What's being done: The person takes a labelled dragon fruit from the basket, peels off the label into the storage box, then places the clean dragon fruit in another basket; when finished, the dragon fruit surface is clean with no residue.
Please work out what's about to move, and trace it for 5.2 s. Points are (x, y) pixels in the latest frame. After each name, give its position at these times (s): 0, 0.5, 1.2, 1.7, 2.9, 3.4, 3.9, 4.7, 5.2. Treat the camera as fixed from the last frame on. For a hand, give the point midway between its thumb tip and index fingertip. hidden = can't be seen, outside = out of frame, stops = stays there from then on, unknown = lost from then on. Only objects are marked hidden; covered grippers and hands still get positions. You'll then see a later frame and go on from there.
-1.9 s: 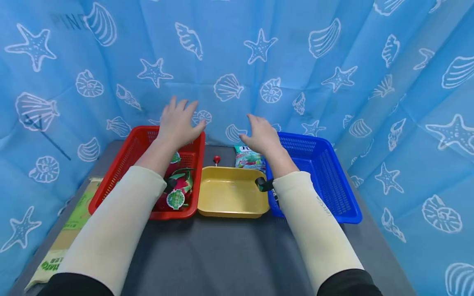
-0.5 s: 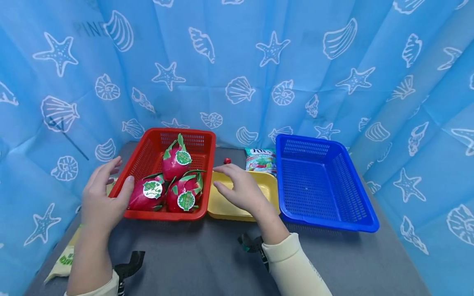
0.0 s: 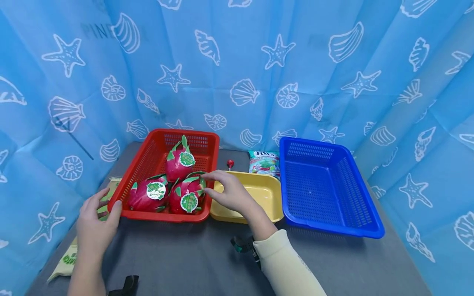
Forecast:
pink dragon fruit: (187, 196) (187, 196) (183, 197) (183, 197) (176, 188) (194, 193) (224, 229) (244, 260) (246, 256)
round green and white label: (189, 202) (189, 202) (188, 202) (189, 203) (177, 194) (197, 199) (229, 235) (245, 261) (245, 252)
left hand: (120, 195) (120, 199) (120, 198) (121, 197) (119, 196) (120, 196) (120, 197) (122, 202) (127, 206)
right hand: (207, 184) (191, 181) (188, 184) (190, 185) (190, 173) (217, 176) (247, 210) (264, 244) (264, 239)

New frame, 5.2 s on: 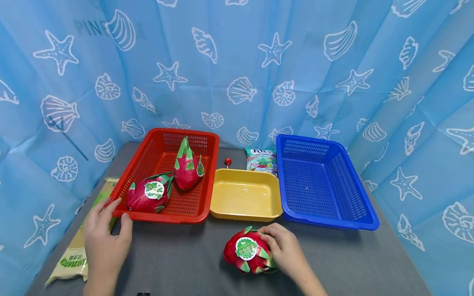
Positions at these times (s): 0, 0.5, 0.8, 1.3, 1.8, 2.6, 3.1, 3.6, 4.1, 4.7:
pink dragon fruit: (249, 252) (248, 250) (243, 248) (243, 245) (243, 244) (241, 245) (241, 244) (242, 245) (240, 247) (233, 250)
round green and white label: (246, 248) (246, 246) (241, 244) (240, 239) (240, 239) (240, 240) (240, 240) (245, 232) (247, 200) (232, 189)
left hand: (127, 206) (172, 210) (202, 220) (239, 240) (243, 243) (242, 243) (242, 243) (242, 243) (237, 245) (230, 247)
right hand: (264, 235) (263, 233) (259, 231) (257, 228) (257, 227) (251, 233) (249, 232) (256, 224) (260, 197) (243, 186)

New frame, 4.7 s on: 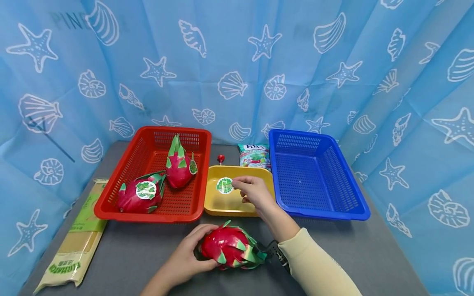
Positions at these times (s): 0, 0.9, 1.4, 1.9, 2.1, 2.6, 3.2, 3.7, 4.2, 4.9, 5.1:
pink dragon fruit: (228, 247) (222, 250) (222, 250) (223, 250) (223, 250) (224, 252) (224, 251) (226, 249) (234, 247) (262, 208) (273, 192)
round green and white label: (225, 186) (220, 199) stops
left hand: (225, 245) (218, 248) (219, 247) (220, 247) (221, 247) (222, 248) (222, 252) (222, 251) (228, 248) (254, 206) (265, 189)
right hand: (236, 182) (231, 196) (237, 189) (256, 184) (269, 186) (316, 190) (375, 205) (369, 206) stops

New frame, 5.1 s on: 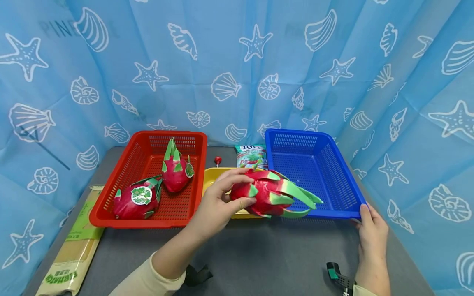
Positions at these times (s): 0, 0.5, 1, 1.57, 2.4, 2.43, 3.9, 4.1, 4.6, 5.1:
pink dragon fruit: (267, 193) (292, 175) (309, 181) (310, 195) (309, 198) (308, 198) (302, 196) stops
left hand: (259, 190) (288, 168) (311, 171) (315, 186) (309, 189) (309, 189) (255, 174) (229, 173) (151, 174) (91, 192)

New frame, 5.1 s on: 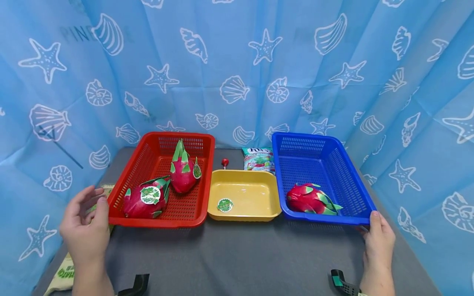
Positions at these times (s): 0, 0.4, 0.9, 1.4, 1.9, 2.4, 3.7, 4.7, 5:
left hand: (103, 191) (103, 203) (108, 204) stops
right hand: (379, 209) (380, 209) (381, 210) (371, 202) (309, 190) (259, 186) (175, 184) (161, 188) (161, 188)

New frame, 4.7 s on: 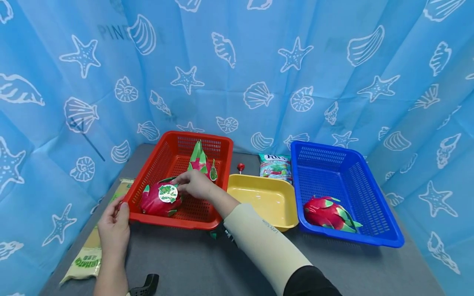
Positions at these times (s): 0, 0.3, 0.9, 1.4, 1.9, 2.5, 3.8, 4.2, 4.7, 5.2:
pink dragon fruit: (161, 198) (160, 199) (157, 194) (163, 189) (199, 180) (240, 202) (263, 252) stops
left hand: (128, 198) (129, 198) (129, 198) (129, 197) (130, 198) (130, 198) (127, 199) (131, 200) (212, 214) (257, 238)
right hand: (178, 188) (178, 188) (177, 180) (185, 176) (224, 171) (268, 197) (288, 252) (287, 251) (287, 249) (286, 247)

